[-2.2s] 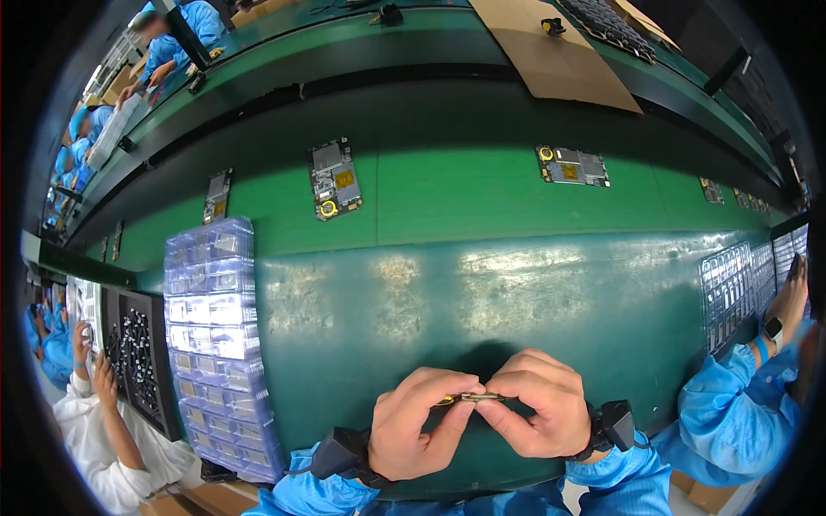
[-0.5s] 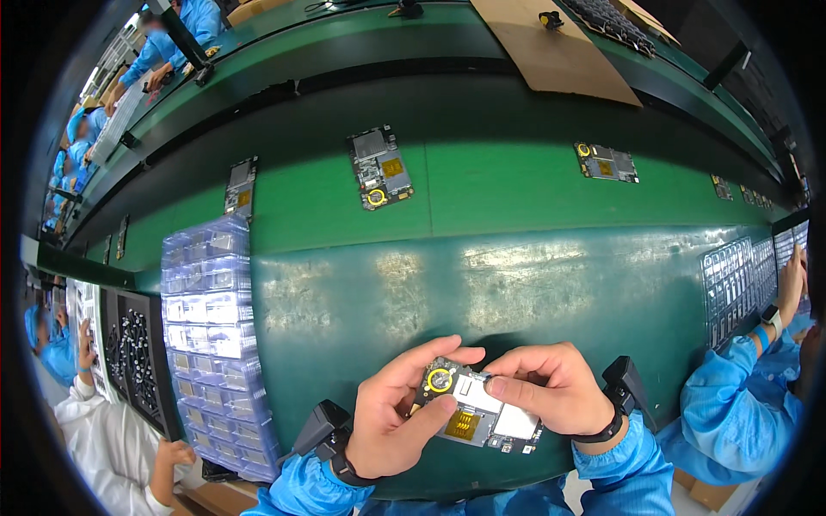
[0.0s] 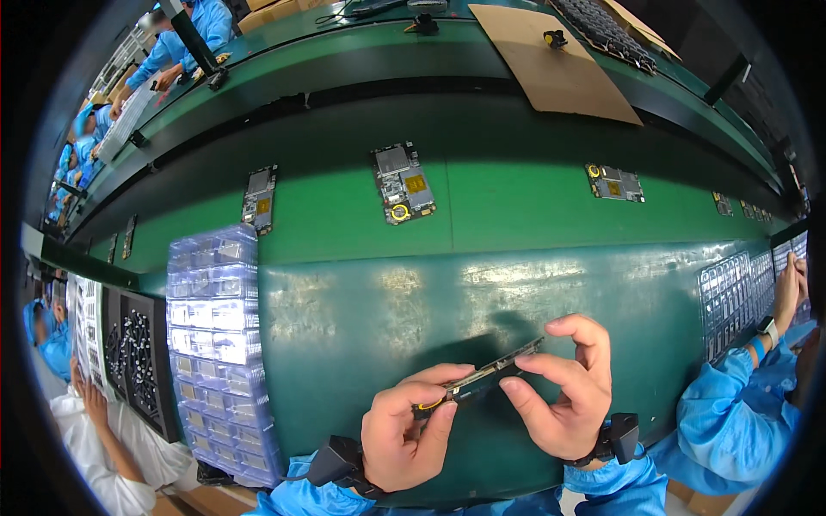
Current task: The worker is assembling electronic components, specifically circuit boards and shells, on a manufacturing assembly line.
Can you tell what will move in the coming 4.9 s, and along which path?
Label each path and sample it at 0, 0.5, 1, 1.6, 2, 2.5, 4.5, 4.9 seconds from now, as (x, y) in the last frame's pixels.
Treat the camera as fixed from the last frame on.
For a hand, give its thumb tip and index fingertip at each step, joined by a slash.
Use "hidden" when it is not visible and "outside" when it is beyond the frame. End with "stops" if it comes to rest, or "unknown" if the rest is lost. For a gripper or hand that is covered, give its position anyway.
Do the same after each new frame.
circuit board with yellow ring: (480, 375) (488, 367) (484, 367) (468, 372) (470, 385) (468, 388) (476, 402) (475, 405)
small metal shield cover: (478, 379) (475, 380) (479, 377) (468, 377) (463, 382) (463, 385) (470, 401) (470, 404)
left hand: (454, 410)/(434, 388) (459, 408)/(439, 398) (461, 403)/(441, 394) (446, 395)/(433, 356) (446, 401)/(436, 352) (442, 401)/(436, 355) (459, 405)/(450, 383) (463, 410)/(453, 390)
right hand: (506, 383)/(522, 360) (492, 391)/(497, 371) (493, 384)/(496, 372) (485, 393)/(491, 367) (481, 396)/(485, 369) (480, 398)/(485, 374) (486, 404)/(494, 386) (484, 411)/(489, 391)

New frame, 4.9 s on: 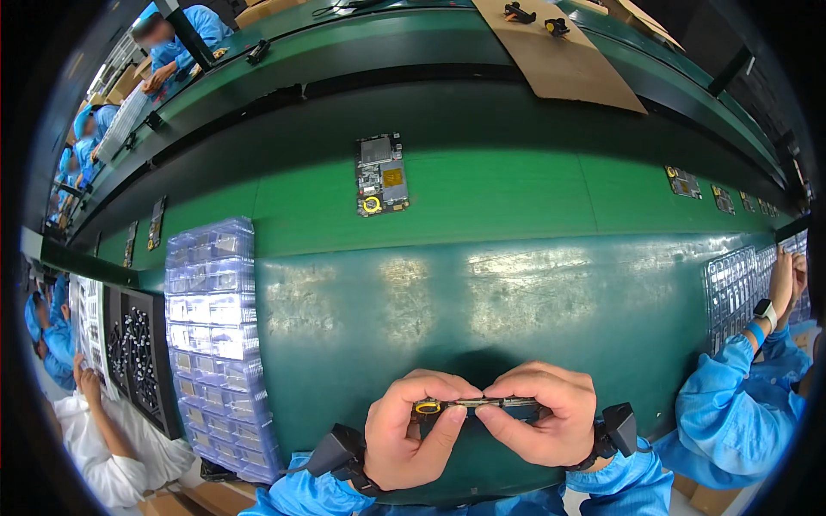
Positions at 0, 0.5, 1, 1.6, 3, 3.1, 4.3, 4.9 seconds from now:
circuit board with yellow ring: (475, 405) (477, 414) (479, 412) (475, 404) (482, 412) (483, 410) (480, 392) (463, 220)
small metal shield cover: (470, 404) (473, 415) (473, 412) (469, 403) (474, 394) (475, 391) (475, 395) (448, 208)
left hand: (462, 409)/(451, 389) (467, 423)/(447, 406) (471, 418)/(439, 402) (464, 407)/(435, 400) (447, 389)/(460, 362) (445, 386)/(460, 360) (455, 397)/(459, 375) (412, 302)/(376, 263)
right hand: (484, 411)/(490, 390) (487, 418)/(495, 399) (490, 415)/(495, 394) (479, 409)/(488, 396) (499, 392)/(507, 369) (501, 388)/(507, 367) (499, 401)/(524, 392) (489, 217)/(485, 208)

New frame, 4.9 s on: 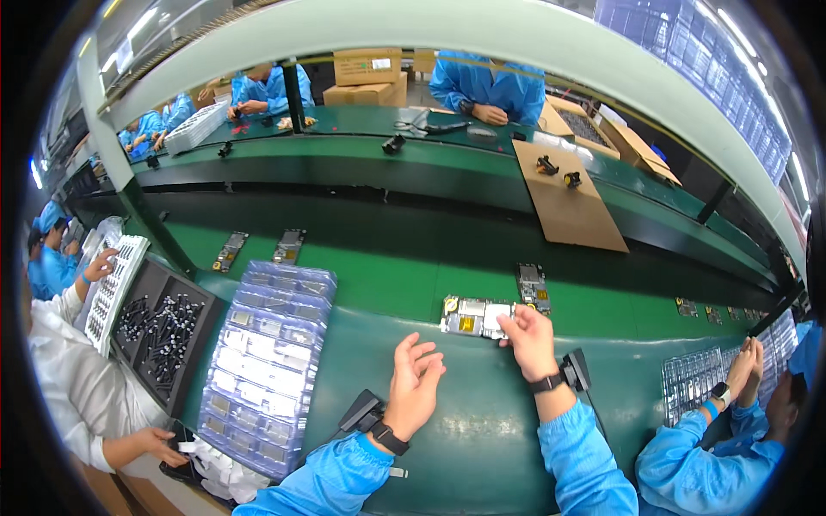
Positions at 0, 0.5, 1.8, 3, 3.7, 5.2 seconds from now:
circuit board with yellow ring: (480, 319) (495, 286) (611, 296) stops
circuit board with yellow ring: (289, 246) (289, 246) (289, 246) (289, 246) (289, 246) (475, 371)
small metal shield cover: hidden hidden hidden (470, 368) (461, 364) (480, 411)
left hand: (439, 363)/(418, 333) (456, 352)/(437, 326) (480, 362)/(463, 329) (466, 355)/(470, 348) (337, 268)/(318, 260) (456, 418)/(473, 392)
right hand: (500, 317)/(498, 311) (491, 304)/(497, 281) (264, 319)/(266, 311) (482, 378)/(480, 368) (468, 370)/(469, 362) (489, 425)/(489, 412)

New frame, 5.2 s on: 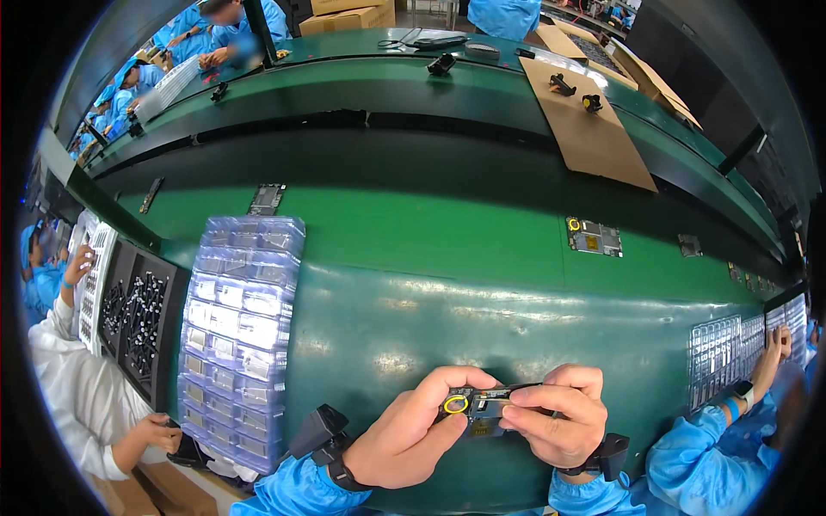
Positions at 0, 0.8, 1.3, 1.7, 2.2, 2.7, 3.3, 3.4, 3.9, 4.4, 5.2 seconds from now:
circuit board with yellow ring: (493, 408) (494, 406) (491, 404) (488, 409) (485, 411) (484, 414) (496, 401) (487, 401) (485, 399) (494, 424) (470, 361)
small metal shield cover: (492, 406) (491, 404) (488, 405) (487, 405) (482, 406) (485, 410) (490, 395) (481, 395) (481, 388) (486, 408) (464, 347)
left hand: (461, 417)/(484, 382) (463, 412)/(482, 378) (472, 405)/(483, 377) (468, 403)/(475, 383) (464, 403)/(466, 389) (465, 411)/(468, 391) (471, 402)/(467, 367) (465, 398)/(459, 360) (469, 397)/(465, 354) (460, 409)/(480, 368) (450, 348)/(452, 327)
right hand: (503, 422)/(504, 412) (501, 418)/(503, 410) (502, 417)/(501, 408) (500, 417)/(500, 408) (498, 416)/(496, 410) (499, 416)/(507, 401) (497, 402)/(506, 384) (494, 403)/(499, 380) (490, 397)/(495, 374) (529, 401)/(510, 376) (523, 348)/(509, 337)

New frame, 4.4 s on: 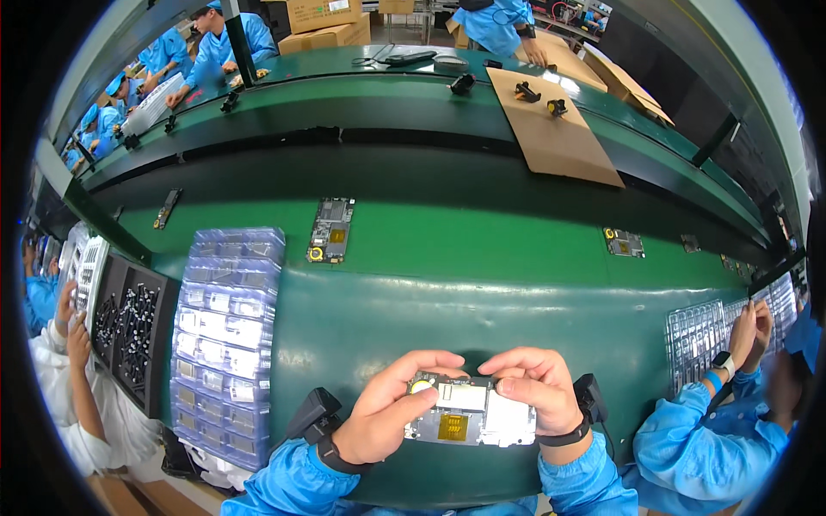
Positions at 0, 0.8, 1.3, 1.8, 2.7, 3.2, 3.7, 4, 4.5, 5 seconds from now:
circuit board with yellow ring: (470, 410) (444, 354) (480, 226) (524, 232) stops
circuit board with yellow ring: (332, 230) (332, 230) (332, 230) (332, 230) (332, 230) (332, 230) (444, 231) (509, 382) (493, 376) (495, 372)
small metal shield cover: (462, 396) (440, 342) hidden hidden hidden hidden hidden hidden hidden hidden
small metal shield cover: hidden hidden hidden hidden hidden (496, 347) (519, 333) (500, 376) (495, 393) (493, 398)
left hand: (436, 396)/(454, 358) (425, 342)/(426, 323) (439, 309)/(429, 287) (463, 299)/(445, 277) (463, 300)/(450, 276) (413, 276)/(392, 260) (416, 243)/(405, 228) (440, 345)/(443, 329) (463, 391)/(477, 369) (463, 395)/(475, 373)
right hand: (504, 387)/(483, 364) (497, 340)/(484, 331) (517, 218)/(520, 212) (225, 397)/(225, 385) (197, 392)/(195, 386) (500, 355)/(504, 344) (528, 350)/(529, 337) (512, 391)/(517, 381) (503, 410)/(503, 400) (510, 409)/(503, 401)

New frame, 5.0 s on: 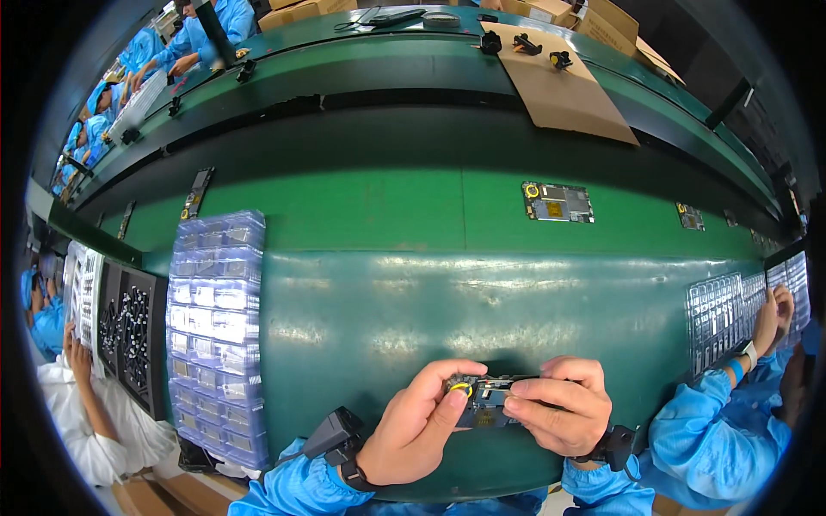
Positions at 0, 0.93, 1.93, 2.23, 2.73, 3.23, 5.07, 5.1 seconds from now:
circuit board with yellow ring: (493, 400) (486, 402) (488, 394) (488, 405) (485, 404) (485, 404) (463, 176) (463, 176)
small metal shield cover: (498, 396) (485, 400) (483, 391) (482, 397) (484, 393) (482, 391) hidden hidden
left hand: (462, 395)/(478, 367) (466, 399)/(464, 376) (470, 388)/(467, 369) (472, 388)/(464, 373) (472, 387)/(471, 360) (467, 388)/(463, 352) (477, 258)/(474, 244) (479, 260)/(475, 244)
right hand: (517, 406)/(509, 402) (508, 412)/(501, 402) (499, 393)/(502, 377) (492, 409)/(491, 390) (496, 399)/(489, 380) (496, 396)/(487, 379) (198, 300)/(199, 294) (195, 295)/(196, 289)

